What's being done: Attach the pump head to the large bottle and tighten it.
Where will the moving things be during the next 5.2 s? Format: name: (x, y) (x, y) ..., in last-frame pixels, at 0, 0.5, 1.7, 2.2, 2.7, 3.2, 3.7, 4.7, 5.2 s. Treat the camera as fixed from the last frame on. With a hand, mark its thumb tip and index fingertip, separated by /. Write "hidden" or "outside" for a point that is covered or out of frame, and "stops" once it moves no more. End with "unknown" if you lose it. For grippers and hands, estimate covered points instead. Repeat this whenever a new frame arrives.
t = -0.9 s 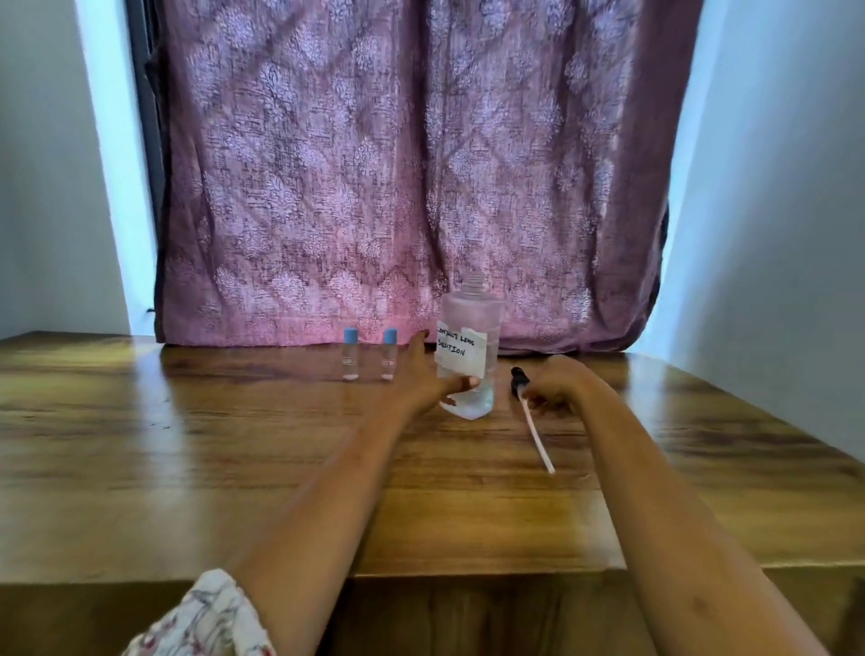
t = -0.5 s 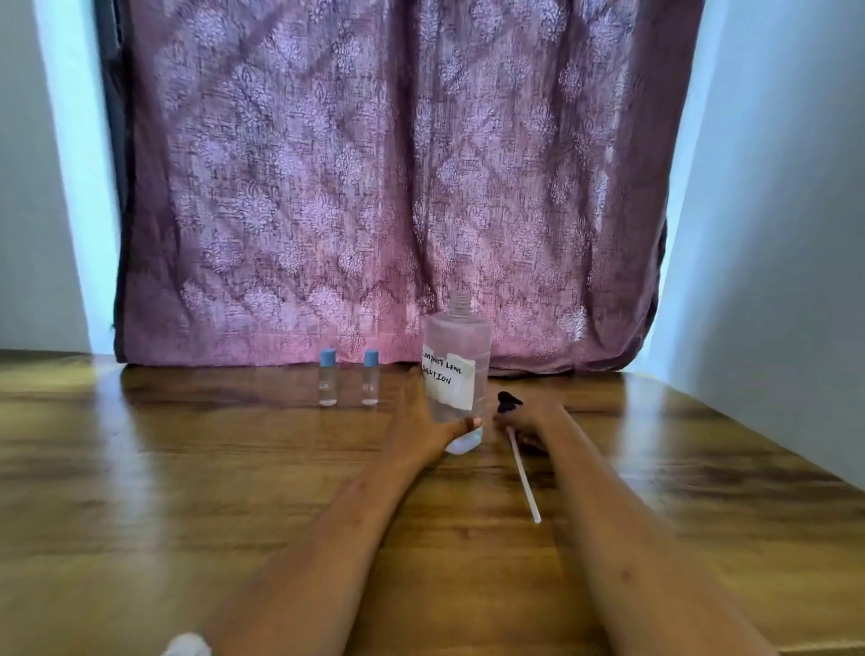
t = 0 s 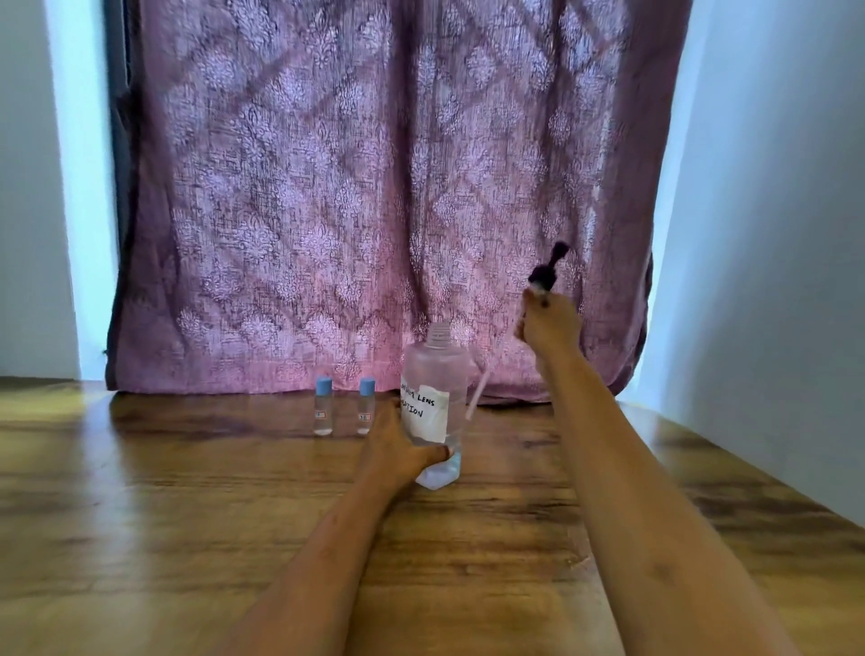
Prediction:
black pump head with white dip tube: (542, 279) (541, 173) (429, 311) (427, 315) (430, 318) (434, 320) stops
left hand: (454, 452)/(413, 407) (447, 451)/(403, 403) (440, 448)/(398, 406) (447, 450)/(394, 401) (448, 451)/(394, 398) (448, 453)/(402, 403) stops
right hand: (523, 287)/(515, 306) (517, 190)/(506, 202) (397, 320)/(424, 301) (419, 326)/(410, 314) (383, 321)/(412, 305) (408, 335)/(432, 312) (420, 337)/(437, 314) (421, 329)/(429, 308) (419, 333)/(419, 316)

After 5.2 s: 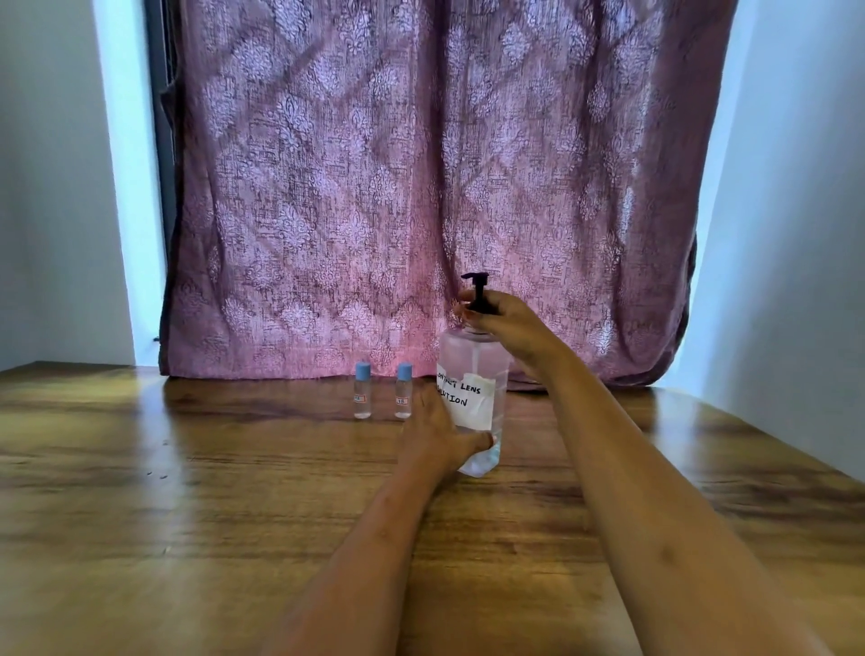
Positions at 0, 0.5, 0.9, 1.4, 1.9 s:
black pump head with white dip tube: (480, 303) (477, 305) (480, 305) (482, 310) (497, 295)
large clear bottle with handwritten label: (472, 398) (469, 399) (472, 398) (475, 399) (487, 367)
left hand: (499, 437)/(442, 386) (498, 436)/(439, 381) (495, 434)/(439, 386) (504, 440)/(446, 388) (478, 372)/(465, 357)
right hand: (460, 317)/(458, 300) (453, 306)/(459, 302) (457, 309)/(455, 299) (453, 348)/(516, 310) (484, 375)/(494, 341)

